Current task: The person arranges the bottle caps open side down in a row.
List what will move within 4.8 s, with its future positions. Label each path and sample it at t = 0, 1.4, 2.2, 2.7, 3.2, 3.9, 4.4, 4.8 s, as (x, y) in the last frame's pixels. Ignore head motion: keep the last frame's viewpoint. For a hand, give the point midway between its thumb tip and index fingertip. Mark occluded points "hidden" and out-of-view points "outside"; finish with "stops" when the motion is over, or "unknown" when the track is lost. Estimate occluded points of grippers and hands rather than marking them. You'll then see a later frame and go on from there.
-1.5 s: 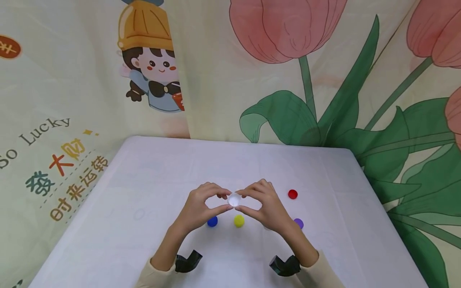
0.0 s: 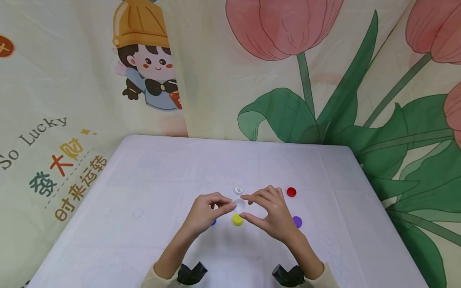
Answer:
plain white bottle cap: (240, 205) (243, 206) (242, 200) (225, 179) (216, 182) (215, 188) hidden hidden
left hand: (224, 204) (228, 205) (227, 201) (212, 181) (203, 183) (201, 188) (220, 180) (226, 188)
right hand: (229, 206) (233, 202) (233, 199) (216, 179) (207, 181) (207, 187) (229, 178) (231, 189)

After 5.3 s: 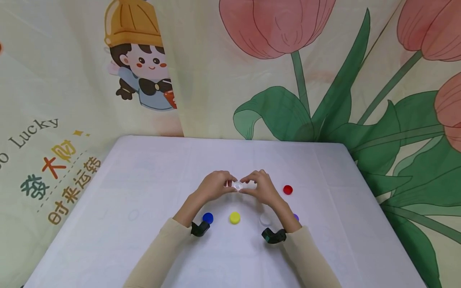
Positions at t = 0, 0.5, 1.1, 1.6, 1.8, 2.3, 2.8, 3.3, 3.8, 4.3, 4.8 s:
white bottle cap with printed code: (238, 186) (243, 187) (247, 195) (246, 196) (246, 196) (247, 194) (246, 191) (249, 196) (250, 192) (245, 187) (238, 175)
left hand: (225, 185) (230, 189) (233, 197) (229, 194) (229, 196) (230, 195) (229, 192) (233, 196) (234, 194) (230, 188) (224, 175)
right hand: (228, 186) (234, 189) (237, 196) (236, 197) (236, 197) (237, 196) (238, 193) (239, 195) (239, 193) (236, 187) (228, 175)

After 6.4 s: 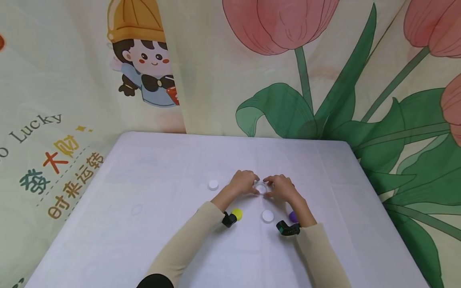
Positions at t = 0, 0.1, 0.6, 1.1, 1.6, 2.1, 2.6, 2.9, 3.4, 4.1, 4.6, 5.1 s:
wide white bottle cap: (261, 189) (261, 189) (264, 181) (261, 193) (261, 194) (260, 197) (257, 191) (258, 190) (262, 195) (263, 192) (270, 175) (268, 187)
left hand: (247, 185) (247, 187) (250, 182) (245, 195) (244, 193) (242, 197) (240, 194) (240, 192) (245, 196) (247, 193) (254, 177) (253, 187)
right hand: (251, 187) (251, 188) (253, 182) (250, 195) (250, 196) (248, 198) (248, 196) (249, 195) (250, 196) (253, 193) (261, 176) (258, 186)

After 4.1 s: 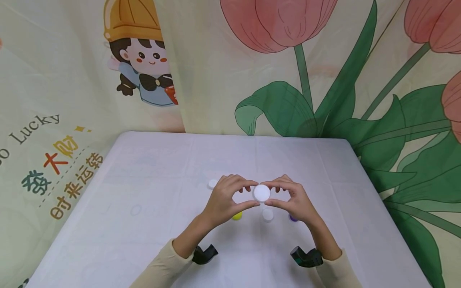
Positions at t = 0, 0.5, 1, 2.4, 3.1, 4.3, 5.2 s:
wide white bottle cap: (261, 193) (269, 175) (267, 186) hidden hidden (265, 188) (265, 188)
red bottle cap: (290, 185) (290, 185) hidden (290, 186) (288, 180) (271, 197) (267, 197)
left hand: (245, 193) (253, 177) (253, 186) (273, 185) (274, 180) (253, 194) (251, 198)
right hand: (252, 192) (260, 176) (257, 185) (278, 186) (276, 180) (261, 199) (257, 198)

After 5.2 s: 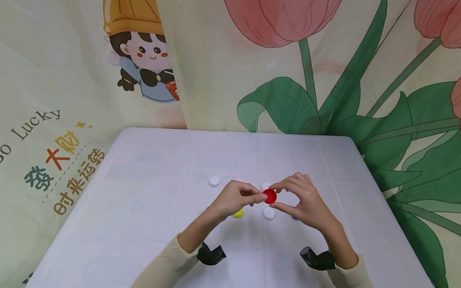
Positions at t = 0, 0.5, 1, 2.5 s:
red bottle cap: (269, 196) (265, 192) (267, 193) (287, 174)
left hand: (253, 196) (250, 193) (250, 192) (271, 175)
right hand: (259, 197) (257, 195) (256, 193) (277, 175)

